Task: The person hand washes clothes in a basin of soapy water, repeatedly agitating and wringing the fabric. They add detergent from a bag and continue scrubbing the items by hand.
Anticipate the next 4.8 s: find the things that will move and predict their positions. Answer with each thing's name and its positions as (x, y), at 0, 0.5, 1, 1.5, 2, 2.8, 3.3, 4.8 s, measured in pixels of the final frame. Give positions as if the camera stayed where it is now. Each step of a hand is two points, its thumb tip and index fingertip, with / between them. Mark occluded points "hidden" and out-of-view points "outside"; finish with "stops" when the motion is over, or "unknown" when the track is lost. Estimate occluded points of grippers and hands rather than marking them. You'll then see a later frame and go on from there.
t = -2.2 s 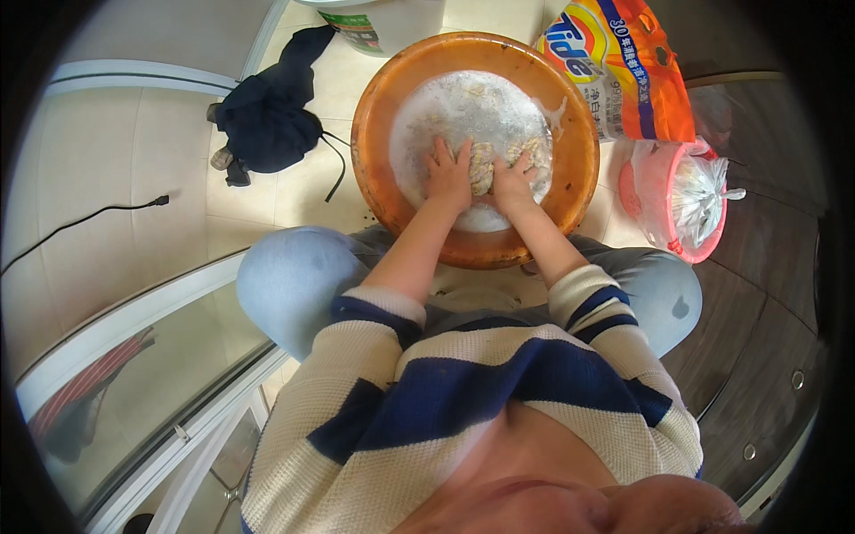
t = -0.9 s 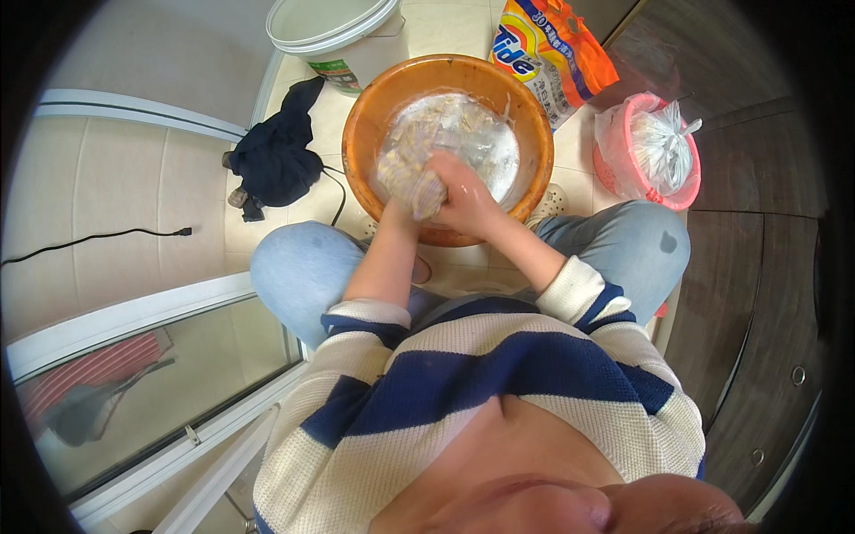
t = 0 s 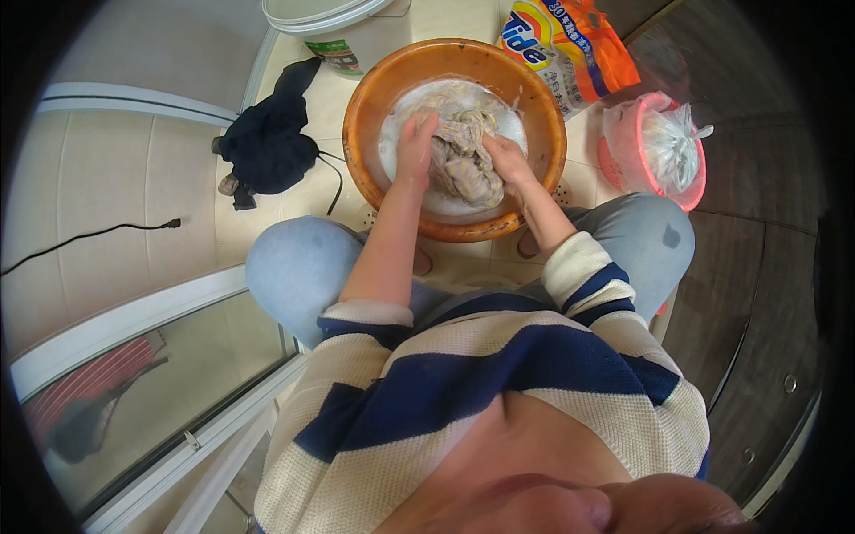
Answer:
beige and yellow plaid garment: (464, 158) (455, 144) (456, 156) (450, 162) (452, 150) (431, 152) (470, 136) (433, 149)
left hand: (434, 115)/(438, 112) (442, 136)/(460, 134) (466, 195)/(446, 148) (447, 184)/(443, 174) (441, 155)/(445, 152) (444, 155)/(451, 138) (459, 147)/(455, 145) (416, 132)/(445, 131)
right hand: (480, 133)/(471, 140) (447, 144)/(468, 150) (479, 168)/(473, 129) (478, 158)/(471, 152) (458, 161)/(459, 152) (424, 171)/(439, 158) (506, 117)/(520, 112) (425, 184)/(427, 163)

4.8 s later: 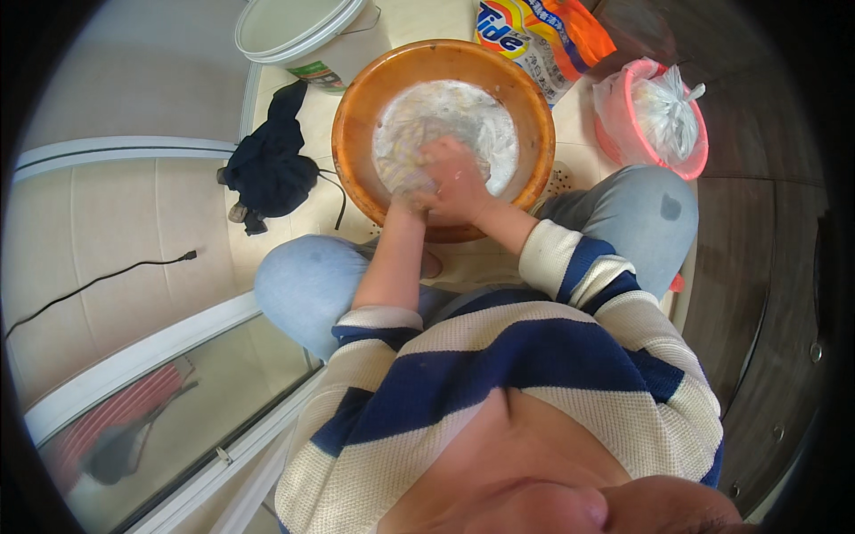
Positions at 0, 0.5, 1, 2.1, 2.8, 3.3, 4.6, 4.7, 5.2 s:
beige and yellow plaid garment: (421, 154) (451, 143) (446, 157) (423, 151) (456, 146) (447, 160) (448, 137) (444, 146) (455, 138)
left hand: (403, 138)/(434, 133) (427, 152)/(395, 141) (445, 179)/(431, 153) (393, 139)/(434, 128) (449, 179)/(430, 156) (452, 188)/(436, 170) (415, 143)/(433, 137) (424, 138)/(439, 136) (420, 165)/(415, 159)
right hand: (415, 190)/(415, 169) (500, 121)/(505, 110) (452, 162)/(449, 140) (409, 200)/(419, 188) (486, 124)/(496, 116) (456, 162)/(451, 146) (427, 167)/(433, 159) (451, 144)/(460, 135) (507, 69)/(510, 80)

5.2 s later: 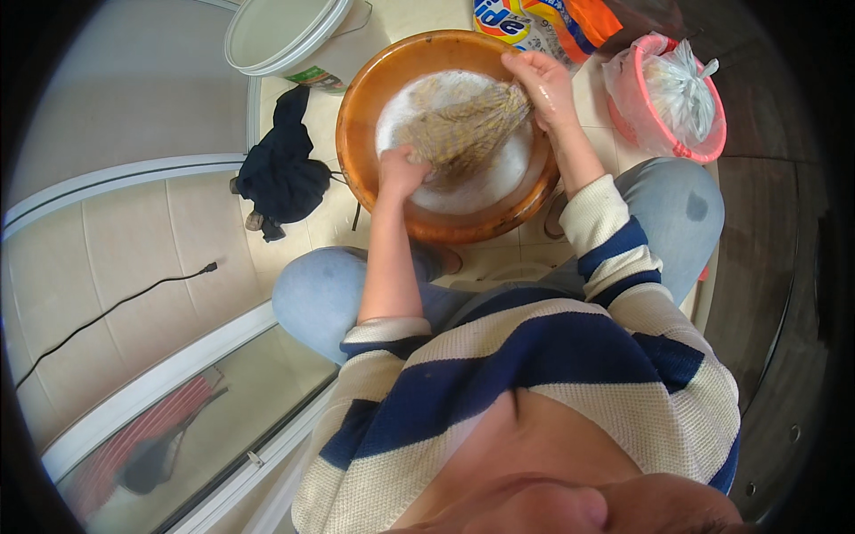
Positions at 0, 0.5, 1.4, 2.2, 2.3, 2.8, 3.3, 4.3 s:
beige and yellow plaid garment: (461, 133) (469, 157) (448, 137) (499, 116) (517, 110) (501, 116) (461, 141) (496, 136)
left hand: (429, 163)/(423, 156) (448, 172)/(433, 164) (413, 114)/(400, 108) (511, 191)/(504, 181) (526, 185)/(520, 169) (506, 141)/(497, 133) (437, 114)/(424, 102) (425, 96)/(423, 84)
right hand: (506, 57)/(511, 68) (488, 149)/(504, 134) (481, 107)/(484, 93) (565, 55)/(558, 43) (588, 41)/(577, 26) (534, 60)/(516, 60) (495, 113)/(503, 110) (548, 83)/(524, 70)

